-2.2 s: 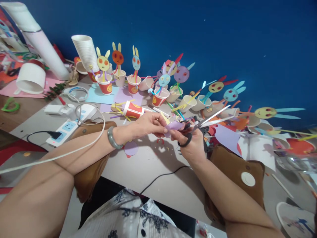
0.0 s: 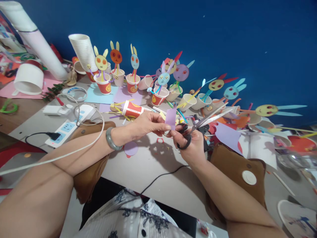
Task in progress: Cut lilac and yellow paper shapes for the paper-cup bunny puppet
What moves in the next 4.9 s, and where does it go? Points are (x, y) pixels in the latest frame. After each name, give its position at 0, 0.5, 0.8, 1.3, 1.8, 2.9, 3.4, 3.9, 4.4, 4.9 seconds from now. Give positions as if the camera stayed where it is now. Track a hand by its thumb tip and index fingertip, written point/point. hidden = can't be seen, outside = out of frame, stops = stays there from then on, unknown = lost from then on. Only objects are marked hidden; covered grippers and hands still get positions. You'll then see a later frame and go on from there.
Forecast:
black-handled scissors: (194, 128) (190, 131) (191, 131) (190, 129) (193, 131) (194, 130) (195, 130) (204, 127) (204, 128) (209, 124)
small lilac paper piece: (170, 119) (166, 121) (166, 121) (165, 121) (167, 122) (169, 122) (170, 121) (172, 122) (169, 132) (174, 128)
left hand: (175, 128)/(162, 128) (177, 129)/(170, 127) (175, 129)/(167, 128) (174, 128)/(166, 128) (175, 120)/(167, 123) (175, 128)/(165, 128) (170, 114)/(164, 122) (171, 123)/(168, 126) (172, 129)/(172, 138) (172, 136)/(165, 138)
right hand: (171, 130)/(173, 131) (167, 133)/(170, 137) (169, 133)/(170, 138) (168, 132)/(170, 136) (172, 132)/(171, 139) (171, 131)/(172, 140) (172, 130)/(172, 138) (177, 126)/(180, 129) (174, 130)/(185, 129) (180, 124)/(190, 126)

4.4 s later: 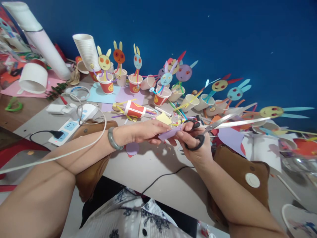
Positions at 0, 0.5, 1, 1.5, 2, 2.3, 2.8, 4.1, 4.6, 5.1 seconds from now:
black-handled scissors: (208, 129) (212, 125) (216, 124) (222, 133) (194, 129) (197, 126) (194, 128) (195, 128) (188, 133) (186, 132)
small lilac paper piece: (171, 133) (176, 129) (179, 125) (181, 125) (171, 130) (165, 135) (168, 131) (167, 127) stops
left hand: (175, 129)/(174, 139) (174, 137)/(167, 138) (173, 131)/(168, 129) (172, 127)/(168, 127) (174, 134)/(169, 133) (173, 130)/(168, 131) (175, 125)/(169, 129) (172, 122)/(170, 123) (171, 124)/(169, 124) (173, 126)/(170, 125)
right hand: (177, 130)/(188, 130) (182, 125)/(193, 127) (185, 125)/(195, 126) (188, 126)/(199, 128) (169, 134)/(180, 132) (172, 132)/(181, 130) (170, 132)/(181, 131) (182, 137)/(189, 133) (180, 145)/(194, 143) (178, 143)/(195, 143)

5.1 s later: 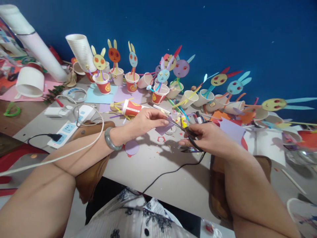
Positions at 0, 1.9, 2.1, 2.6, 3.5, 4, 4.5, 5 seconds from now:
black-handled scissors: (185, 130) (186, 125) (183, 128) (183, 128) (198, 117) (186, 123) (198, 120) (198, 119)
small lilac paper piece: (164, 126) (164, 126) (165, 128) (164, 129) (164, 129) (168, 128) (169, 134) (169, 133)
left hand: (171, 123)/(167, 123) (171, 121)/(168, 121) (171, 124)/(168, 122) (170, 124)/(170, 122) (172, 122)/(167, 125) (172, 125)/(167, 127) (177, 130)/(168, 135) (177, 130)/(168, 133)
right hand: (177, 141)/(194, 140) (173, 135)/(189, 134) (173, 138)/(192, 138) (173, 139)/(193, 139) (177, 128)/(181, 133) (167, 131)/(171, 134) (178, 127)/(175, 125) (178, 128)/(178, 129)

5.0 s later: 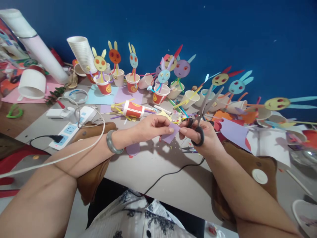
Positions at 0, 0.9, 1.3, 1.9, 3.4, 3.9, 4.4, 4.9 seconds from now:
black-handled scissors: (200, 119) (192, 129) (191, 133) (191, 134) (191, 135) (191, 134) (191, 134) (190, 128)
left hand: (178, 130)/(169, 133) (175, 129)/(169, 131) (174, 133)/(174, 131) (172, 135)/(174, 133) (173, 134)/(172, 136) (173, 134)/(173, 137) (173, 134)/(172, 137) (177, 129)/(170, 133)
right hand: (179, 128)/(179, 129) (187, 139)/(205, 137) (186, 141)/(204, 141) (185, 140)/(204, 141) (187, 139)/(207, 142) (190, 135)/(208, 141) (194, 136)/(207, 140) unknown

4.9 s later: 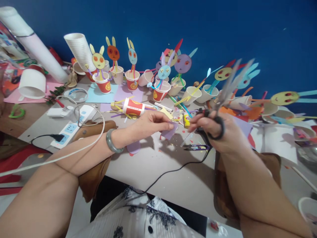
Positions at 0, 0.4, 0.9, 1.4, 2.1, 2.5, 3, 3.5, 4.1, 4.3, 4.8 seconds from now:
black-handled scissors: (191, 126) (190, 120) (193, 121) (186, 125) (206, 114) (193, 119) (186, 125) (179, 130) stops
small lilac paper piece: (169, 132) (171, 126) (172, 132) (170, 136) (176, 120) (171, 121) (161, 100) (158, 96) stops
left hand: (178, 126)/(170, 130) (177, 121)/(170, 125) (176, 126)/(170, 126) (171, 130)/(169, 132) (172, 125)/(172, 114) (175, 115)/(167, 118) (164, 98)/(158, 106) (160, 95)/(155, 102) stops

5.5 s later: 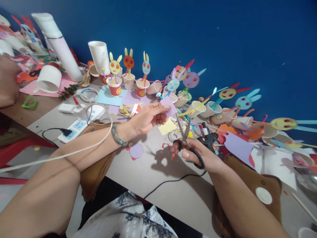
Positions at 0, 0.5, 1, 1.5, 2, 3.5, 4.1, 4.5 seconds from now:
black-handled scissors: (186, 140) (186, 140) (187, 140) (190, 138) (191, 139) (190, 141) (198, 132) (195, 136)
small lilac paper piece: (169, 106) (169, 107) (176, 117) (177, 118) (177, 118) (178, 124) (178, 138) (173, 146)
left hand: (171, 105)/(164, 112) (172, 106)/(165, 113) (181, 117)/(168, 123) (183, 119)/(172, 125) (182, 118)/(170, 123) (185, 126)/(173, 130) (180, 141)/(171, 141) (172, 148)/(167, 147)
right hand: (181, 153)/(174, 153) (181, 153)/(174, 153) (191, 152)/(173, 157) (203, 146)/(181, 160) (200, 144)/(183, 163) (199, 144)/(185, 164) (180, 138)/(182, 135) (175, 141)/(179, 142)

